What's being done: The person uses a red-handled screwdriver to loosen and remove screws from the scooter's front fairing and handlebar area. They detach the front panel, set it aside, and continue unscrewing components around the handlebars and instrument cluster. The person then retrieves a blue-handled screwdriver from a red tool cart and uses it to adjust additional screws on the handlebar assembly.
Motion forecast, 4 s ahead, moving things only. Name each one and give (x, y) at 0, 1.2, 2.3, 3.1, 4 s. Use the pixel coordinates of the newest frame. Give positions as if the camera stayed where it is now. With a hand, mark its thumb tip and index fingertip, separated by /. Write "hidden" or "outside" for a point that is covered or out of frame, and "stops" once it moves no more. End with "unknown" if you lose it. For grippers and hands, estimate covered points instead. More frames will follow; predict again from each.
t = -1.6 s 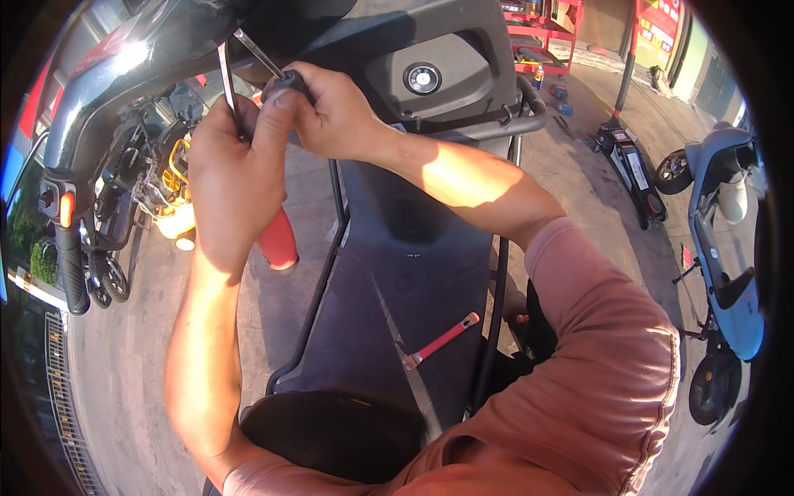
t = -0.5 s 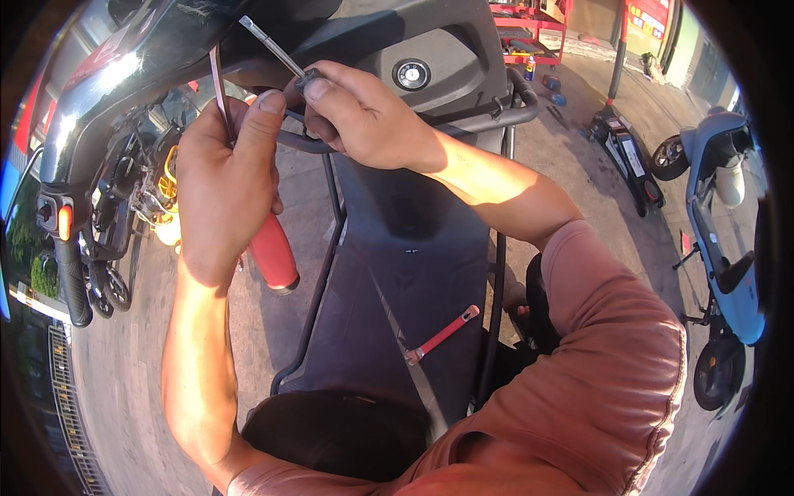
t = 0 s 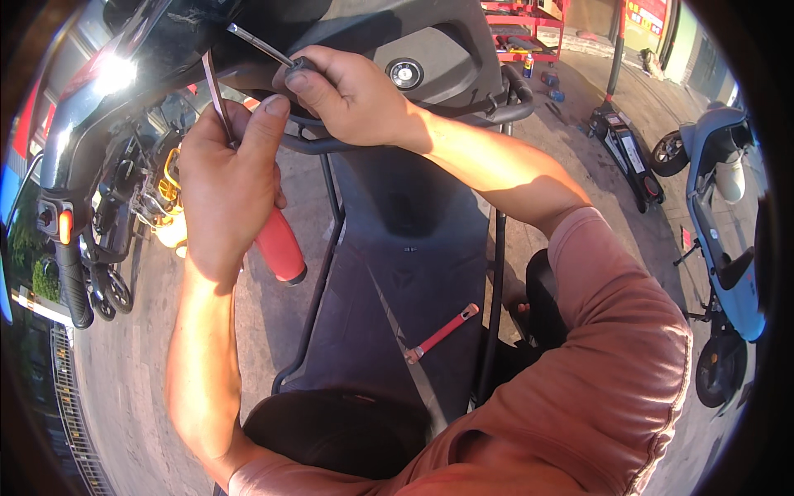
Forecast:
red-handled flathead screwdriver: (261, 213) (264, 199) (375, 303) (428, 288) (467, 251)
small dark-handled screwdriver: (289, 63) (314, 57) (330, 121) (440, 253) (461, 241)
black scooter handlebar with instrument cover: (192, 25) (203, 2) (87, 267) (87, 267) outside
left hand: (281, 97)/(256, 140) (237, 81)/(260, 116) (373, 261)/(368, 282) (408, 274)/(404, 278) (265, 7)/outside
right hand: (288, 80)/(283, 84) (313, 63)/(298, 93) (338, 137)/(336, 123) (449, 261)/(444, 246) outside

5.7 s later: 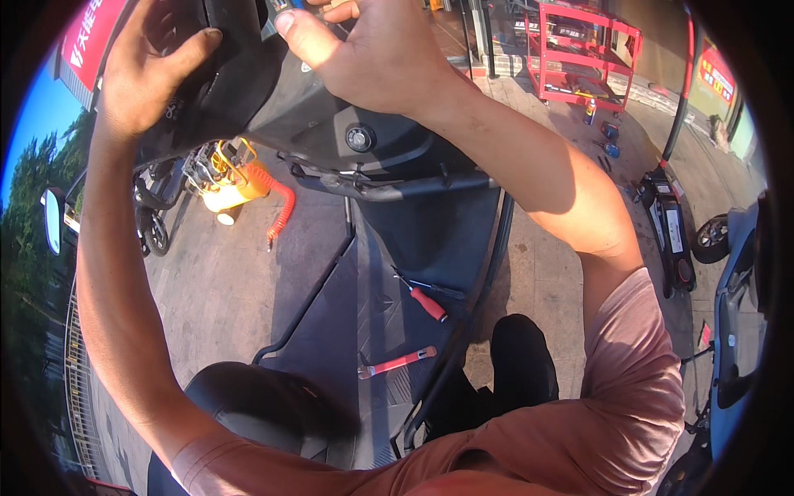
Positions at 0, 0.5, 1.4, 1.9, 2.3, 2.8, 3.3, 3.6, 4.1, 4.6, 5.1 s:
red-handled flathead screwdriver: (423, 299) (418, 292) (358, 112) (405, 181) (356, 152) (312, 151) (304, 149) (309, 152) (187, 99) (324, 124) (317, 119)
black scooter handlebar with instrument cover: (205, 68) (205, 67) (206, 66) (199, 73) (194, 79) (186, 88) (183, 86) (195, 73) (203, 78) (200, 62) (194, 61)
right hand: (287, 49)/(297, 9) (424, 318)/(420, 307) (379, 165)/(366, 94) (379, 186)/(367, 120) (374, 190)/(357, 136) (333, 188)/(312, 139) (322, 186)/(299, 135) (348, 216)/(321, 158) (216, 95)/(187, 35) (400, 187)/(365, 158) (352, 197)/(340, 173)

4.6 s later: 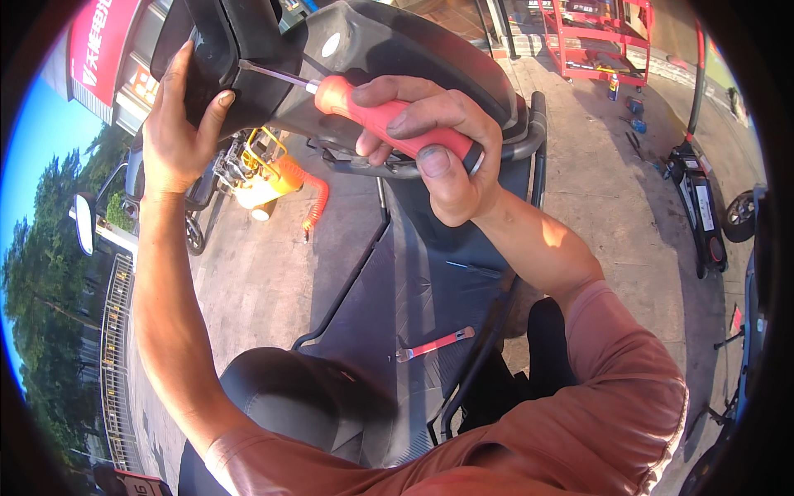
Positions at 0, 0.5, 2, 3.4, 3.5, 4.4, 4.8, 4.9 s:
red-handled flathead screwdriver: (345, 99) (335, 97) (308, 121) (316, 27) (319, 25) (131, 177) outside (133, 9)
black scooter handlebar with instrument cover: (221, 62) (218, 59) (218, 65) (225, 54) (225, 54) (140, 170) (224, 45) (223, 47)
left hand: (227, 93)/(193, 42) (225, 94)/(190, 44) (231, 90)/(189, 42) (237, 91)/(191, 44) (238, 91)/(191, 45) (240, 94)/(212, 50) (240, 86)/(196, 40) (242, 86)/(199, 41)
right hand: (424, 154)/(388, 130) (379, 168)/(364, 144) (310, 185)/(314, 125) (380, 113)/(355, 78) (390, 111)/(365, 76) (134, 178)/(113, 115) unknown

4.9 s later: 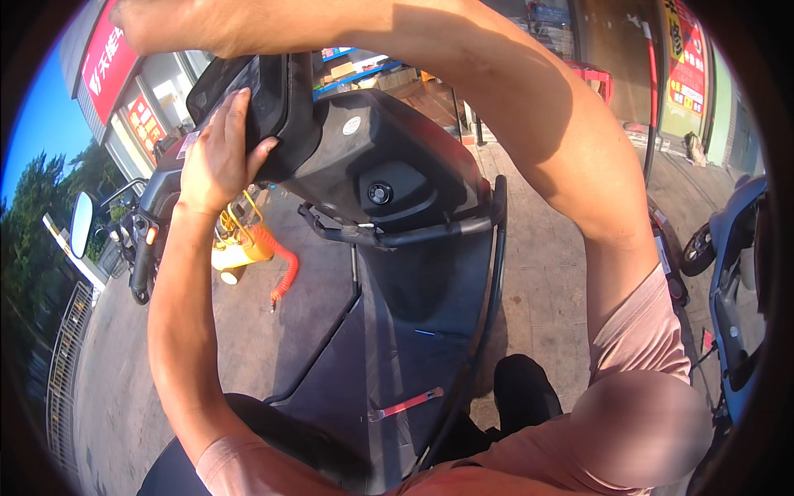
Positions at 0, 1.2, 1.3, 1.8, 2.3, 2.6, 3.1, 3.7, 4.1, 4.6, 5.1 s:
red-handled flathead screwdriver: (256, 40) (313, 240) (310, 238) (294, 234) (274, 242) (269, 247) (276, 242) (291, 271) (272, 262) (267, 261) (255, 265)
black scooter handlebar with instrument cover: (263, 102) (243, 138) (241, 139) (225, 153) (224, 164) (225, 176) (230, 165) (227, 148) (217, 157) (217, 164) (219, 158)
left hand: (269, 142)/(246, 89) (200, 187)/(185, 145) (202, 187)/(186, 146) (195, 181)/(181, 142) (216, 189)/(195, 147) (222, 190)/(195, 147) (220, 186)/(198, 137) (197, 186)/(178, 141) (177, 189)/(164, 150) (179, 185)/(167, 149) (187, 209)/(161, 152)
right hand: (124, 38)/outside (346, 286)/(333, 253) (346, 285)/(333, 251) (307, 281)/(306, 239) (294, 309)/(289, 243) (281, 317)/(283, 235) (296, 316)/(287, 244) (321, 320)/(304, 283) (299, 312)/(283, 271) (294, 322)/(283, 273) (267, 320)/(267, 275)

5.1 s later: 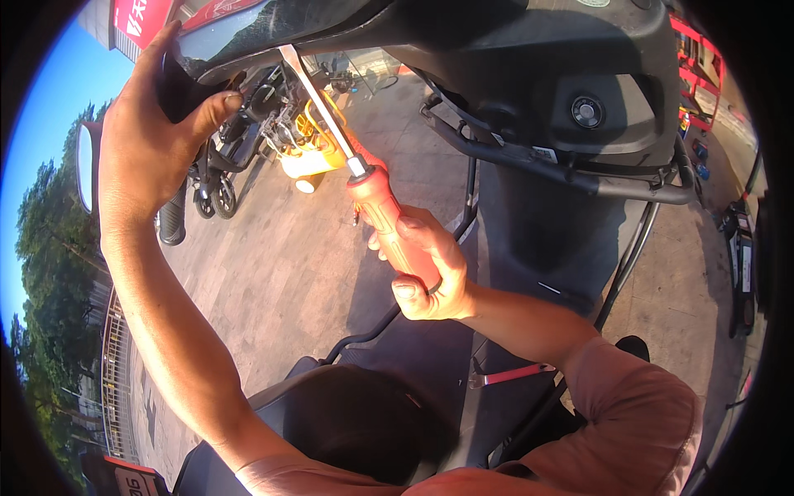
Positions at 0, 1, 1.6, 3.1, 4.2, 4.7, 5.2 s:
red-handled flathead screwdriver: (375, 198) (350, 179) (419, 185) (367, 163) (382, 182) (391, 193) (372, 207)
black scooter handlebar with instrument cover: (304, 17) (328, 19) (330, 37) (344, 7) hidden hidden (363, 3)
left hand: (243, 104)/(190, 25) (241, 68)/(171, 46) (246, 68)/(175, 24) (229, 78)/(166, 62) unknown
right hand: (389, 289)/(401, 220) (345, 245)/(358, 198) (451, 309)/(454, 192) (345, 220)/(374, 139) (380, 261)/(388, 166) (384, 271)/(392, 167) (371, 283)/(392, 163)

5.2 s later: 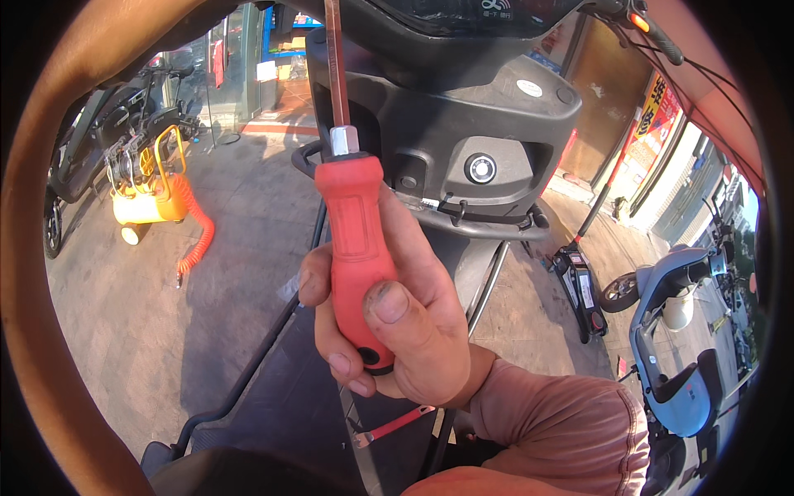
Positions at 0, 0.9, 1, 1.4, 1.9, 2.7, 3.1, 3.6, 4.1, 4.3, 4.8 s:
red-handled flathead screwdriver: (354, 205) (373, 149) (378, 144) (372, 137) (406, 120) (419, 118) (393, 125) (341, 124) (284, 130) (258, 145) (234, 189)
black scooter handlebar with instrument cover: (465, 22) (474, 16) (471, 17) outside (451, 4) (475, 2) (433, 10) outside outside outside outside
left hand: outside outside outside outside outside outside outside (384, 1)/outside (363, 41)/outside (353, 36)/outside (351, 37)/outside
right hand: (394, 281)/(352, 172) (457, 212)/(343, 119) (473, 204)/(347, 114) (451, 201)/(342, 116) (510, 181)/(349, 116) (554, 159)/(376, 83) (460, 196)/(338, 122) (359, 212)/(270, 128) (290, 230)/(235, 137) (270, 239)/(227, 147) (241, 285)/(264, 173)

